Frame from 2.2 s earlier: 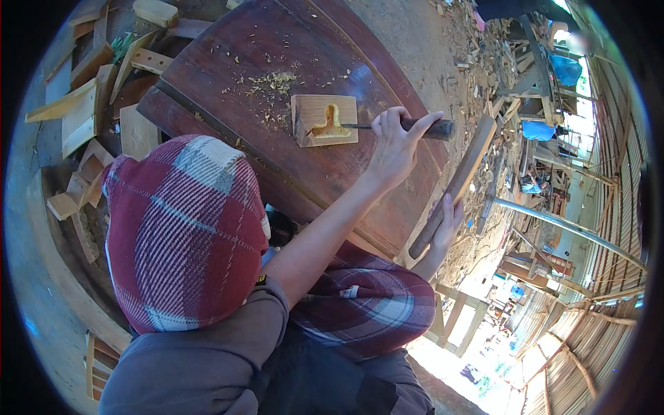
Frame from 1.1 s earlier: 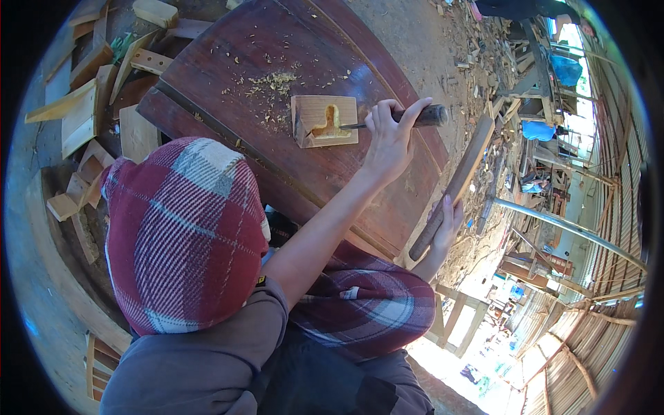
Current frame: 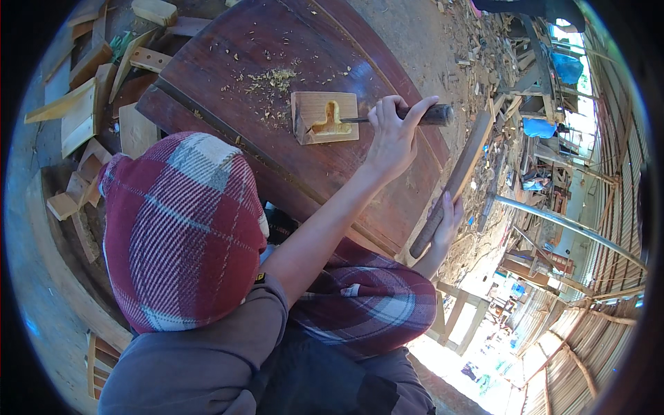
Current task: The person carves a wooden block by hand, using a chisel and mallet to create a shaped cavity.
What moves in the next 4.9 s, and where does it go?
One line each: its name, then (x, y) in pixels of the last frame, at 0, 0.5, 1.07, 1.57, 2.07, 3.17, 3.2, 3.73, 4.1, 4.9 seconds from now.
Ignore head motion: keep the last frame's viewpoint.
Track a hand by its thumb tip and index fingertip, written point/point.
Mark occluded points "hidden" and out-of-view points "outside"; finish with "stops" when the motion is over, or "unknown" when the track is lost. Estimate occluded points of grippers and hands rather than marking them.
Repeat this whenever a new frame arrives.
dark-handled chisel: (404, 115) (400, 110) (410, 107) (408, 101) (414, 109) (406, 107) (406, 108) (406, 114) (406, 111) (404, 108)
long wooden mallet stick: (456, 182) (452, 161) (494, 155) (480, 152) (460, 146) (476, 146) (476, 146) (473, 151) stops
left hand: (411, 127)/(433, 100) (408, 123)/(429, 98) (416, 117)/(434, 92) (414, 114)/(432, 88) (422, 119)/(431, 101) (417, 115)/(416, 98) (417, 117)/(417, 100) (416, 124)/(434, 99) (416, 121)/(434, 95) (417, 117)/(432, 90)
right hand: (446, 193)/(444, 190) (434, 190)/(462, 182) (465, 168)/(476, 158) (469, 162)/(476, 154) (456, 156)/(466, 153) (463, 151)/(465, 153) (461, 151)/(463, 152) (457, 158)/(461, 160) stops

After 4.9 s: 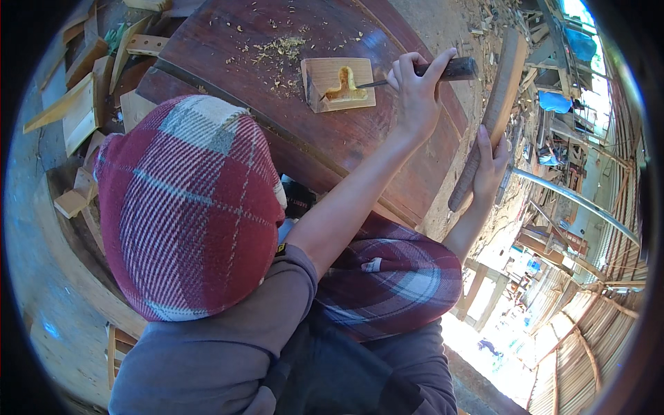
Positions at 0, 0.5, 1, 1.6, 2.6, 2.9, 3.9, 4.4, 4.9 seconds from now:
dark-handled chisel: (422, 72) (421, 69) (425, 64) (421, 57) (439, 64) (430, 67) (428, 71) stops
long wooden mallet stick: (495, 119) (482, 118) (514, 119) (492, 116) (500, 123) (503, 124) (505, 125) (505, 126) (518, 128)
left hand: (436, 82)/(451, 54) (435, 77)/(450, 54) (439, 68)/(449, 49) (437, 61)/(442, 42) (452, 75)/(466, 54) (446, 79)/(452, 53) (448, 83)/(442, 55) (445, 80)/(440, 53) (447, 84)/(441, 65)
right hand: (481, 128)/(484, 127) (475, 129)/(479, 127) (489, 127)/(490, 125) (475, 123)/(483, 122) (487, 129)/(491, 129) (490, 129)/(493, 128) (493, 132)/(494, 129) (493, 134)/(496, 128) (501, 141)/(499, 134)

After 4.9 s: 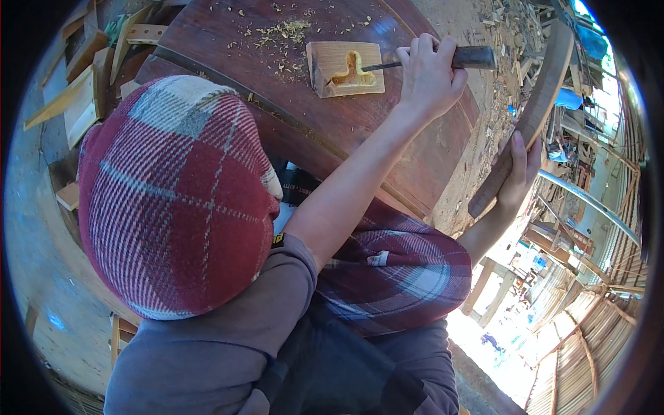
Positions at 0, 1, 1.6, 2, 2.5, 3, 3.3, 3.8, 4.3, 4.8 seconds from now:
long wooden mallet stick: (532, 119) (535, 127) (505, 114) (504, 119) (504, 121) (497, 118) (523, 124) (500, 125) (516, 136) (518, 133)
left hand: (459, 70)/(453, 50) (459, 67)/(451, 48) (454, 59)/(445, 43) (454, 62)/(447, 44) (461, 70)/(453, 50) (459, 73)/(455, 54) (460, 71)/(456, 52) (448, 62)/(443, 44) (462, 64)/(460, 51) (456, 76)/(459, 64)
right hand: (515, 132)/(512, 125) (504, 135)/(510, 127) (489, 122)/(493, 115) (493, 127)/(495, 122) (494, 127)/(494, 124) (488, 126)/(490, 122) (501, 135)/(504, 130) (486, 130)/(491, 128) (504, 141)/(507, 137) (504, 143)/(508, 138)

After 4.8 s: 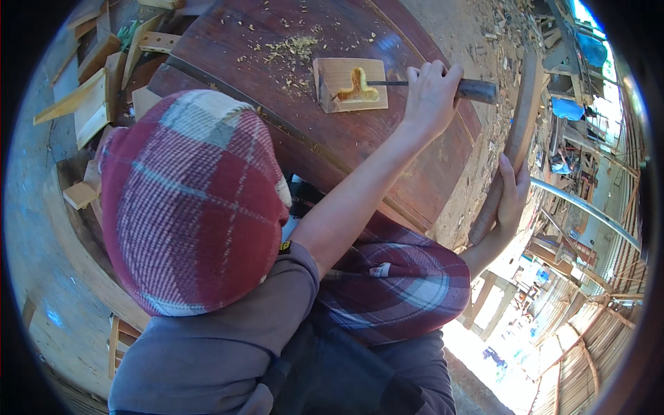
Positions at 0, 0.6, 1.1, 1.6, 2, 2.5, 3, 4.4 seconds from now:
dark-handled chisel: (437, 85) (437, 82) (438, 81) (436, 78) (428, 73) (436, 71) stops
long wooden mallet stick: (517, 145) (517, 146) (501, 140) (520, 149) (535, 152) (527, 152) (526, 150) (498, 133)
left hand: (457, 91)/(459, 79) (458, 88)/(460, 77) (456, 86)/(460, 80) (454, 84)/(458, 75) (446, 77)/(449, 68) (457, 75)/(459, 64) (456, 76)/(457, 64) (454, 81)/(459, 71)
right hand: (503, 156)/(508, 150) (500, 154)/(508, 152) (490, 146)/(500, 143) (507, 154)/(505, 148) (520, 159)/(517, 150) (518, 161)/(514, 151) (517, 161)/(514, 152) (484, 142)/(495, 136)

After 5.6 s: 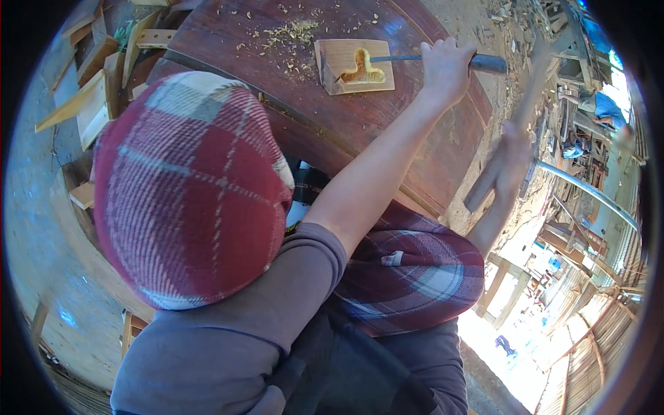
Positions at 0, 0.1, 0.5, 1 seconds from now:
long wooden mallet stick: (517, 130) (511, 130) (531, 132) (529, 131)
left hand: (467, 65)/(473, 57) (469, 67)/(474, 59) (456, 64)/(463, 56) (472, 56)/(476, 41)
right hand: (521, 132)/(513, 133) (501, 127)/(505, 128) (509, 132)/(507, 133) (521, 136)/(514, 137)

